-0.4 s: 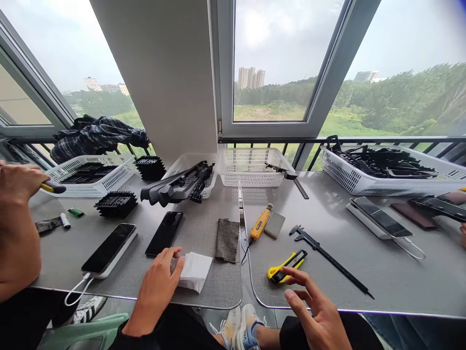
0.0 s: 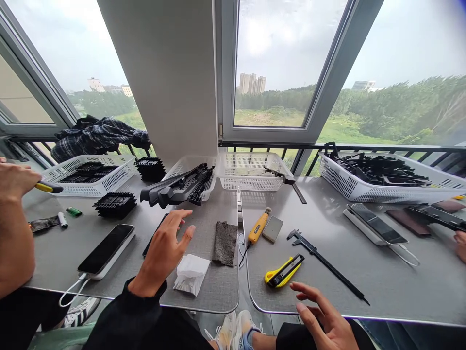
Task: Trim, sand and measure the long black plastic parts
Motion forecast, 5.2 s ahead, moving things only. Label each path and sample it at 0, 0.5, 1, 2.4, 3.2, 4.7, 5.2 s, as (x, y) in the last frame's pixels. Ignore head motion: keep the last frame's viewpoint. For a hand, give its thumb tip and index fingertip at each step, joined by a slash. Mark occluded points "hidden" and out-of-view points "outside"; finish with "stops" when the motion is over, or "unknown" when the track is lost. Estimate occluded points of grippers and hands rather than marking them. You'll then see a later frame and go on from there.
long black plastic part: (202, 185) (202, 183) (201, 197) (231, 244) (228, 256) (233, 268) (235, 266)
black caliper: (325, 262) (325, 262) (322, 260) (268, 269) (253, 270) (260, 277) (261, 278)
left hand: (191, 224)/(192, 212) (197, 208)/(200, 196) (194, 224)/(188, 222) (239, 274)/(242, 278) (225, 274)/(244, 266) (223, 275)/(243, 276) (220, 275)/(246, 271)
right hand: (297, 302)/(290, 287) (301, 303)/(294, 290) (329, 268)/(329, 268) (285, 280)/(280, 278) (262, 272)/(263, 271) (261, 284)/(273, 284) (263, 284)/(275, 286)

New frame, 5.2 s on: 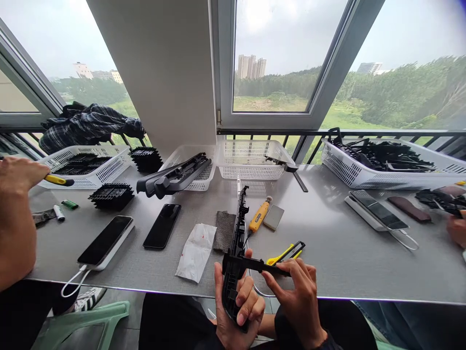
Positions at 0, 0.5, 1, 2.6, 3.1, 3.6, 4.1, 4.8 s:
long black plastic part: (236, 255) (236, 251) (237, 250) (261, 257) (259, 262) (258, 267) (250, 278) (256, 275)
black caliper: (262, 266) (264, 265) (265, 265) (306, 265) (290, 259) (297, 266) (292, 279) (287, 277)
left hand: (220, 263)/(247, 259) (224, 261)/(247, 252) (226, 261)/(248, 256) (238, 296)/(281, 303) unknown
right hand: (264, 271)/(275, 272) (266, 270)/(277, 273) (267, 269)/(277, 271) (309, 272)/(312, 266) (303, 273)/(303, 265) (295, 273)/(301, 268) (299, 284)/(299, 280) (295, 285)/(295, 278)

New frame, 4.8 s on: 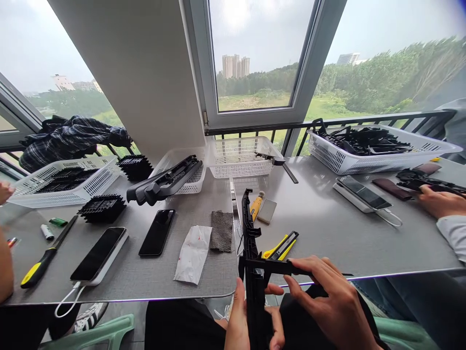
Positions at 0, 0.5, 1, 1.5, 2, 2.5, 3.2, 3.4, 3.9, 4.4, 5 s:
long black plastic part: (253, 270) (252, 275) (257, 273) (262, 272) (270, 278) (266, 285) stops
black caliper: (281, 267) (280, 269) (317, 250) (301, 233) (294, 239) (292, 254) (293, 254) (293, 255) (294, 257) (292, 259) (294, 262)
left hand: (236, 275)/(284, 291) (237, 277)/(281, 304) (261, 341)/(282, 310) (239, 282)/(278, 271) (256, 264)/(293, 291) (257, 286)/(283, 316) (256, 291)/(273, 344) (256, 291)/(273, 344) (261, 291)/(274, 344) (256, 291)/(274, 343) (256, 288)/(271, 341)
right hand: (288, 274)/(288, 268) (286, 278)/(281, 260) (315, 258)/(314, 242) (299, 243)/(299, 227) (297, 248)/(294, 230) (299, 260)/(292, 245) (301, 262)/(293, 245) (299, 262)/(291, 246) (300, 264)/(291, 248) (298, 266)/(291, 250) (302, 271)/(294, 255)

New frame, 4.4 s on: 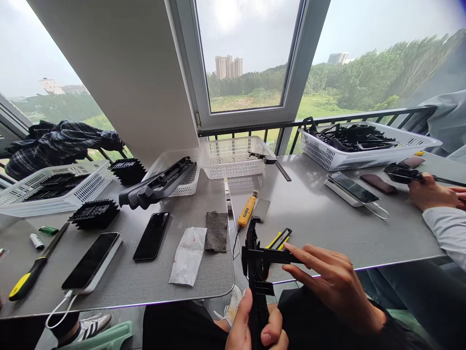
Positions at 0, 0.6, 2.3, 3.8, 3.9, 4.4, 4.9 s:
long black plastic part: (257, 286) (258, 284) hidden (234, 252) (235, 252) (236, 254) (237, 257)
black caliper: (282, 257) (284, 260) (307, 224) stops
yellow and black utility knife: (278, 242) (278, 242) (278, 242) (256, 236) (260, 234) (262, 236) (266, 246)
right hand: (290, 263)/(283, 248) (293, 267)/(285, 252) (302, 221)/(301, 217) (259, 248)/(260, 251) (261, 246)/(261, 249) (270, 253)/(264, 239) (272, 256)/(272, 259)

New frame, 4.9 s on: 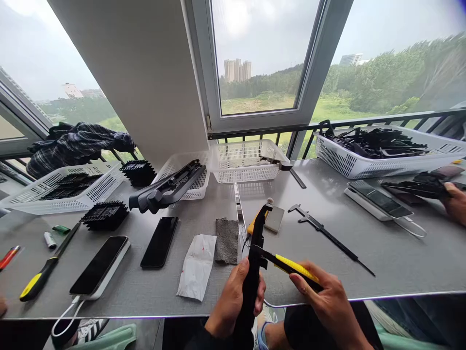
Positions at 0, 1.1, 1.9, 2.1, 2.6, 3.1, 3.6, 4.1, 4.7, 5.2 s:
long black plastic part: (252, 272) (259, 263) (261, 265) (261, 266) (259, 268) (254, 273) (253, 279) stops
yellow and black utility knife: (293, 268) (299, 263) (302, 250) (297, 265) (299, 269) (297, 269) (301, 263) (296, 265) (303, 266) (301, 268)
left hand: (248, 254)/(264, 287) (262, 258)/(269, 256) (265, 261)/(270, 257) (265, 261)/(269, 257) (263, 263)/(269, 260) (259, 266)/(264, 258) (260, 277)/(264, 256) (259, 263)/(258, 249) stops
right hand: (292, 274)/(290, 276) (297, 267)/(294, 265) (303, 254)/(299, 236) (301, 258)/(293, 258) (301, 260)/(317, 287) (298, 259)/(319, 286) (304, 257)/(308, 276) (296, 267)/(297, 272) (306, 262)/(311, 281) (303, 265)/(308, 282)

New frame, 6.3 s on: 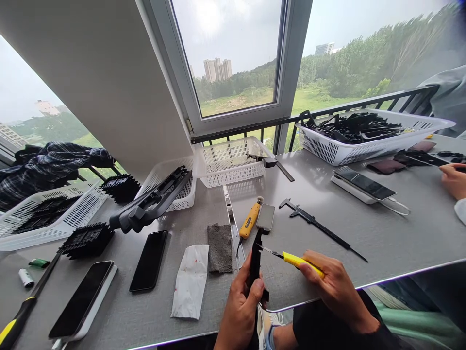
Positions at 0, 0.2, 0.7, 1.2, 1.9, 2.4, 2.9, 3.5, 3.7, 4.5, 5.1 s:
yellow and black utility knife: (299, 262) (299, 263) (299, 264) (300, 262) (300, 262) (300, 263) (300, 266) (298, 264) (295, 270) (295, 285) (293, 283)
left hand: (261, 278)/(256, 252) (261, 278)/(256, 251) (261, 278)/(255, 251) (256, 280)/(252, 251) (258, 281)/(252, 249) (259, 281)/(252, 250) (258, 281)/(254, 252) (254, 276)/(258, 258) (250, 272)/(256, 258) (243, 270)/(250, 264) (249, 273)/(245, 261)
right hand: (299, 262)/(307, 280) (298, 262)/(307, 279) (297, 260)/(306, 280) (297, 259)/(308, 279) (298, 259)/(307, 278) (298, 261)/(307, 280) (300, 264)/(308, 281) (295, 263)/(306, 281) (292, 267)/(306, 284) (286, 282)/(296, 296) (286, 278)/(295, 294)

